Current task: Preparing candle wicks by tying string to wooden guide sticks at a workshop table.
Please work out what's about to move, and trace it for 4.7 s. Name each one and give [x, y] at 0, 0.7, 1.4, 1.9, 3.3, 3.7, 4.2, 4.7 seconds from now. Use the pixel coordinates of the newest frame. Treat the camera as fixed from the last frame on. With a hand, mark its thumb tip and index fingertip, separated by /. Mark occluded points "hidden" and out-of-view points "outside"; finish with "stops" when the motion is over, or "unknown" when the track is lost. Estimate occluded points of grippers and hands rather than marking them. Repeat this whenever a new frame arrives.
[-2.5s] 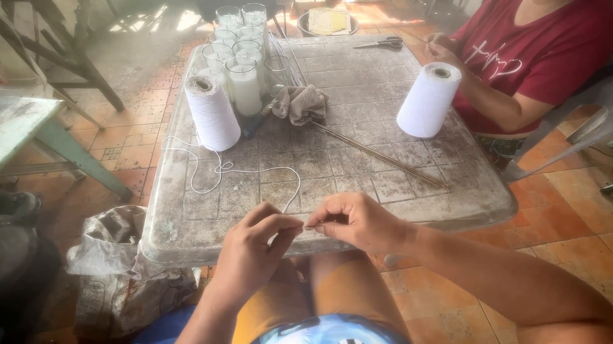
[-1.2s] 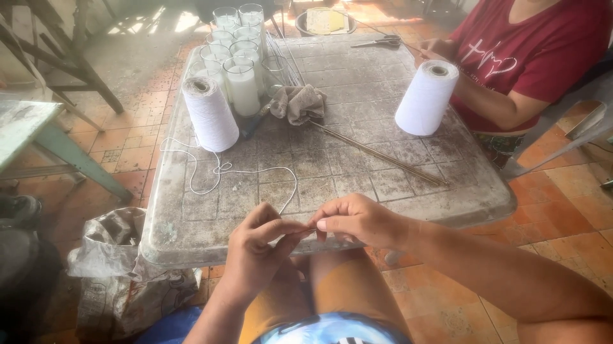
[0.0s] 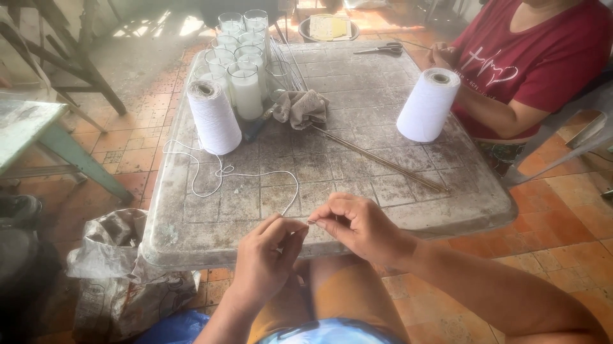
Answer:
thin wooden stick: hidden [409, 205] [408, 205] [411, 203] [414, 193] [416, 193] [414, 177] [415, 172]
white string: [251, 175] [250, 177] [250, 174] [252, 173] [243, 170] [245, 170] [239, 178] [240, 190]
left hand: [297, 231]/[301, 234] [302, 211]/[302, 214] [299, 210]/[295, 223] [316, 230]/[312, 237] [296, 187]/[297, 193] [307, 188]/[305, 195] [322, 211]/[317, 212] [336, 234]/[324, 244]
right hand: [321, 223]/[310, 220] [322, 220]/[314, 223] [320, 216]/[311, 214] [321, 208]/[315, 208] [324, 207]/[322, 212] [329, 204]/[322, 208] [334, 192]/[327, 198] [331, 194]/[326, 198]

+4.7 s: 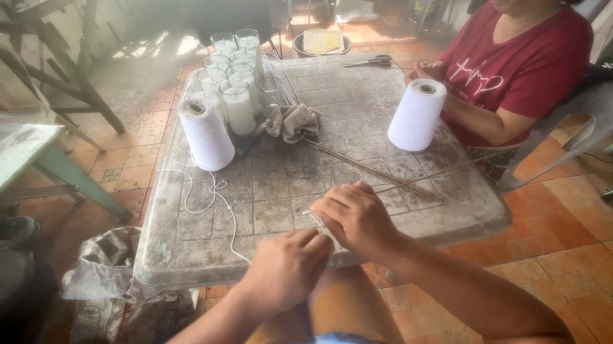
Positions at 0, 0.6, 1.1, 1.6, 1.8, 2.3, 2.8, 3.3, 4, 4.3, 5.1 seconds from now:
white string: [230, 207] [225, 197] [219, 194] [219, 190] [225, 204] [228, 202] [218, 192] [217, 193] [228, 201] [220, 192] [226, 201]
left hand: [327, 248]/[315, 259] [302, 221]/[305, 227] [299, 206]/[294, 214] [300, 188]/[297, 200] [315, 241]/[306, 249] [319, 228]/[310, 239] [294, 181]/[293, 189] [292, 182]/[292, 189] [322, 242]/[313, 247] [295, 186]/[292, 208] [310, 234]/[307, 243]

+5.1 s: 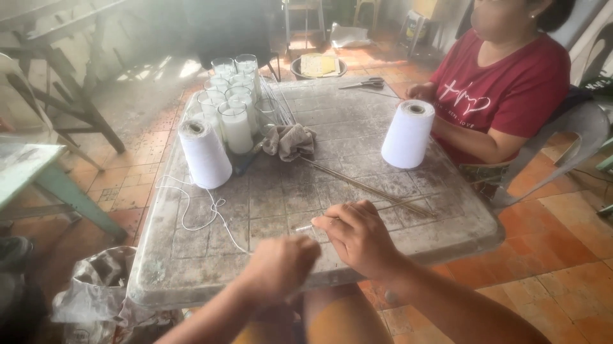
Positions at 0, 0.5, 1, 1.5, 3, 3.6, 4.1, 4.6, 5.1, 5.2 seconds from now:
white string: [223, 221] [225, 219] [227, 221] [227, 225] [226, 226] [227, 228] [228, 229] [226, 231] [225, 234] [221, 230]
left hand: [306, 252]/[303, 262] [307, 242]/[304, 252] [308, 260]/[306, 262] [320, 251]/[315, 262] [311, 234]/[310, 242] [325, 254]/[317, 259] [330, 257]/[324, 260] [329, 251]/[331, 245] [331, 263]/[326, 266] [316, 239]/[313, 249]

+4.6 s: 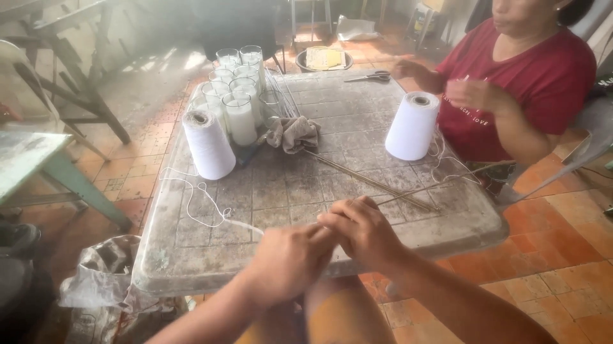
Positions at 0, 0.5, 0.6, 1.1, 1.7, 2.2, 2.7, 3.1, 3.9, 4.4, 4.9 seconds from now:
thin wooden stick: [406, 194] [404, 192] [403, 192] [405, 192] [404, 192] [394, 196] [373, 193] [353, 185] [233, 249] [193, 282] [189, 287]
white string: [229, 221] [227, 224] [224, 220] [222, 224] [213, 217] [212, 223] [217, 244] [217, 248] [198, 232] [203, 231] [204, 231]
left hand: [331, 243]/[333, 237] [333, 255]/[327, 258] [318, 231]/[315, 241] [317, 238]/[319, 243] [298, 190]/[304, 202] [296, 191]/[300, 201] [316, 265]/[326, 279] [327, 300]/[331, 301] [270, 232]/[266, 221] [272, 242]/[271, 230] [275, 243]/[272, 233]
right hand: [335, 221]/[323, 221] [331, 215]/[320, 218] [328, 219]/[321, 222] [331, 219]/[325, 222] [328, 223]/[317, 227] [328, 227]/[313, 231] [319, 268]/[320, 270] [326, 285]/[317, 289] [295, 214]/[284, 198] [295, 225]/[292, 223] [301, 234]/[301, 216]

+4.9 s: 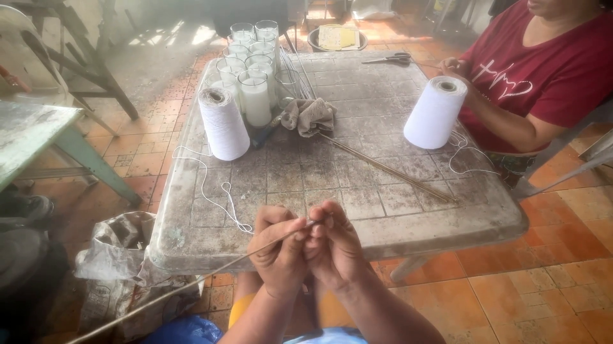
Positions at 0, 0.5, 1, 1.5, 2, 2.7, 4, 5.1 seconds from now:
thin wooden stick: [216, 271] [234, 281] [235, 282] [239, 285] [237, 283] [236, 280] [237, 269] [259, 263]
white string: [231, 216] [233, 218] [233, 218] [233, 219] [234, 219] [231, 201] [230, 193] [227, 190]
left hand: [303, 231]/[301, 221] [311, 239]/[311, 232] [311, 241]/[311, 233] [315, 245]/[312, 237] [310, 241]/[310, 233] [311, 238]/[310, 230] [308, 237]/[308, 230] [308, 232]/[308, 222]
right hand: [326, 222]/[328, 204] [338, 223]/[337, 221] [343, 224]/[338, 224] [346, 227]/[339, 223] [337, 224]/[340, 211] [348, 218]/[343, 216] [349, 218]/[340, 220] [349, 214]/[333, 191]

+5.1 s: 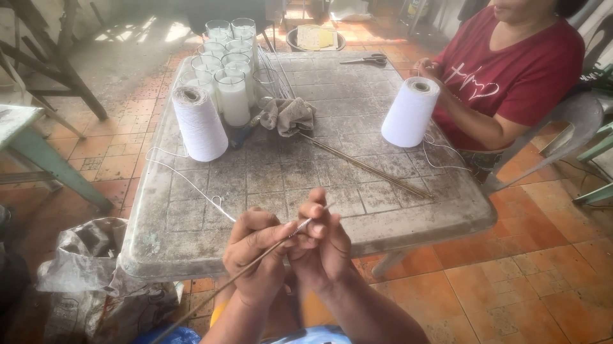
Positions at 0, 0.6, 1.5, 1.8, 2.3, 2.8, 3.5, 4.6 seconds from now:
thin wooden stick: [241, 272] [230, 276] [244, 273] [229, 277] [224, 276] [220, 274] [234, 272] [206, 190]
white string: [205, 197] [203, 187] [199, 186] [199, 188] [193, 187] [192, 186] [187, 188] [189, 169]
left hand: [291, 237]/[291, 228] [287, 238]/[288, 226] [288, 240]/[288, 232] [287, 244]/[287, 233] [281, 240]/[284, 230] [281, 240]/[284, 227] [283, 239]/[284, 227] [261, 183]/[259, 175]
right hand: [333, 217]/[316, 194] [322, 210]/[323, 194] [328, 213]/[318, 189] [335, 212]/[326, 213] [334, 212]/[325, 214] [335, 208]/[327, 209] [320, 214]/[326, 191] [299, 166]/[299, 166]

